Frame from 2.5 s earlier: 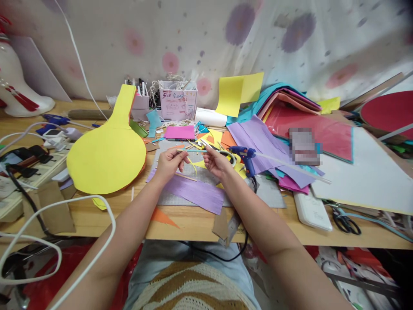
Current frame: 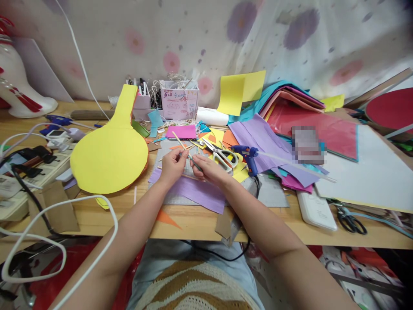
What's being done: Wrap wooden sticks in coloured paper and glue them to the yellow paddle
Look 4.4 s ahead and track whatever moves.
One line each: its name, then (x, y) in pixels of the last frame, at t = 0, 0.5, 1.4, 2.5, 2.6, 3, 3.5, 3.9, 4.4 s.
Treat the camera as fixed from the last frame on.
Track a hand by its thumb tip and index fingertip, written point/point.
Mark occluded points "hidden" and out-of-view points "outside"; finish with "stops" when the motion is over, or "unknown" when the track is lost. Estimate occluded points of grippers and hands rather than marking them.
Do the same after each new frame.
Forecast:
wooden stick with teal paper remnants: (181, 144) (186, 149) (207, 145) (212, 146) (210, 148) (208, 148) (212, 149) (209, 149) (213, 147)
small teal paper scrap: (192, 163) (199, 163) (198, 165) (181, 157) (184, 159) (195, 169) (195, 168) stops
left hand: (188, 152)/(187, 160) (196, 160)/(195, 165) (194, 160)/(192, 158) (182, 148)/(181, 156) (183, 146)/(181, 156) (200, 163)/(193, 169) (188, 157)/(185, 162) (199, 158)/(196, 165) (178, 144)/(174, 154)
right hand: (192, 157)/(193, 165) (197, 151)/(195, 159) (200, 148)/(205, 154) (205, 144)/(209, 148) (205, 144)/(209, 148) (202, 146)/(204, 151) (207, 146)/(208, 150) (200, 151)/(203, 154) (208, 144)/(210, 148)

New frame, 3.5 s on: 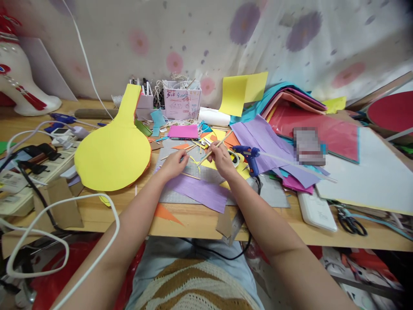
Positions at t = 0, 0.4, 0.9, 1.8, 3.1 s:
wooden stick with teal paper remnants: (214, 149) (211, 148) (215, 147) (210, 150) (194, 161)
small teal paper scrap: (197, 167) (197, 166) (195, 165) (191, 163) (191, 162)
left hand: (190, 156)/(187, 161) (201, 157)/(198, 164) (180, 143)/(177, 153) (194, 152)/(187, 159) (186, 146)/(187, 158)
right hand: (209, 145)/(210, 150) (202, 150)/(205, 153) (210, 143)/(212, 148) (207, 148)/(208, 152) (194, 162)/(202, 167)

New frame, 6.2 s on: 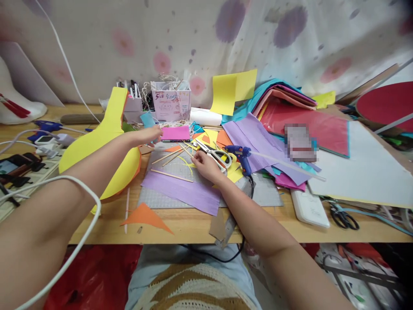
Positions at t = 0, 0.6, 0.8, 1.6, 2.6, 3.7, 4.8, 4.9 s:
wooden stick with teal paper remnants: (187, 152) (192, 147) (190, 150) (189, 159) (177, 160) (170, 164) (185, 160) (183, 164)
purple paper strip: (183, 189) (183, 194) (185, 180) (179, 173) (191, 180) stops
blue hot glue gun: (241, 154) (241, 154) (241, 154) (241, 154) (241, 154) (240, 152) (205, 132) (209, 131)
plain wooden stick: (172, 176) (179, 183) (183, 170) (169, 161) hidden hidden hidden hidden
right hand: (192, 159)/(194, 161) (196, 153)/(199, 159) (193, 155)/(197, 160) (194, 170)/(196, 166) (184, 162)/(184, 162) (236, 155)/(242, 157) (209, 139)/(211, 134) (209, 136)/(212, 132)

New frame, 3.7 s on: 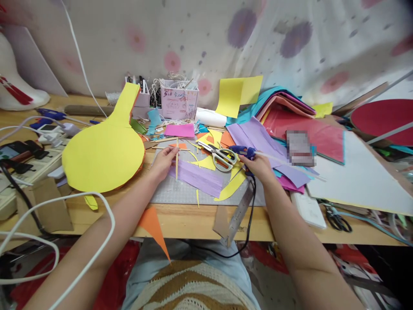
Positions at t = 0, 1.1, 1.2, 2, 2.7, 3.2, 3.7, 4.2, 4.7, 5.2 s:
wooden stick with teal paper remnants: (177, 159) (195, 156) (193, 160) (181, 159) (178, 161) stops
blue hot glue gun: (245, 152) (213, 131) (218, 130) (213, 141) (213, 141) (213, 141) (211, 143) (210, 145) (208, 147) (206, 150)
left hand: (181, 148)/(178, 152) (212, 147)/(209, 158) (206, 142)/(205, 154) (186, 151)/(186, 152) stops
right hand: (241, 155)/(246, 158) (216, 138)/(218, 134) (217, 135)/(219, 131) (208, 146)/(210, 155) (208, 146)/(211, 156) (208, 146)/(214, 157) unknown

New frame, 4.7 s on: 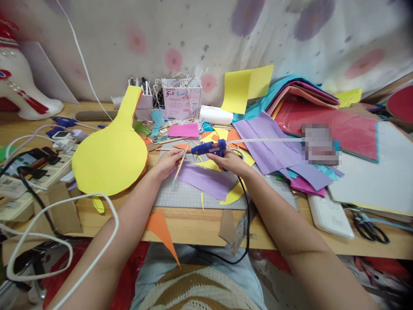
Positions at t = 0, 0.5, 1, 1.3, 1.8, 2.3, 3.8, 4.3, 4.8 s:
wooden stick with teal paper remnants: (181, 164) (181, 163) (180, 163) (180, 163) (179, 163) (179, 162) (174, 152) (183, 153) (189, 155)
blue hot glue gun: (211, 148) (209, 151) (205, 156) (204, 159) (201, 164) (200, 167) (248, 150) stops
left hand: (188, 152)/(188, 153) (188, 152)/(188, 153) (187, 152)/(189, 152) (187, 151)/(188, 152) (187, 151)/(188, 152) (184, 150)/(186, 151) (174, 141)/(176, 141) (181, 143)/(183, 142) (183, 144)/(185, 143)
right hand: (207, 155)/(214, 161) (206, 158)/(215, 164) (203, 164)/(215, 171) (202, 168)/(209, 173) (201, 174)/(204, 175) (201, 177)/(205, 179) (227, 168)/(235, 172) (187, 155)/(186, 156) (190, 158)/(190, 159)

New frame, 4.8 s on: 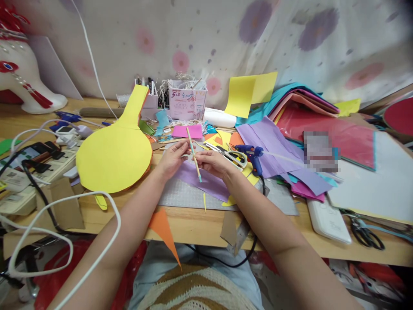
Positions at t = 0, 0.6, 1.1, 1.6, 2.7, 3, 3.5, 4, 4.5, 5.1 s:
wooden stick with teal paper remnants: (194, 155) (198, 161) (199, 162) (202, 156) (195, 159) (195, 160) (194, 160) (194, 161) (194, 162) (195, 165)
purple paper strip: (202, 179) (199, 178) (199, 176) (199, 170) (212, 179) (212, 179) (212, 180) (213, 180) (213, 180) (210, 175)
left hand: (188, 145)/(190, 143) (181, 168)/(165, 153) (181, 167)/(166, 151) (171, 139)/(170, 138) (189, 156)/(195, 150) (190, 157)/(196, 150) (191, 158)/(196, 149) (190, 152)/(195, 150) (190, 152)/(194, 150) (187, 148)/(193, 145)
right hand: (195, 158)/(194, 159) (200, 162)/(199, 164) (200, 166)/(199, 168) (204, 159)/(203, 159) (200, 165)/(202, 167) (200, 164)/(202, 168) (199, 165)/(201, 168) (199, 165)/(201, 169) (197, 167)/(201, 170) (198, 163)/(198, 151)

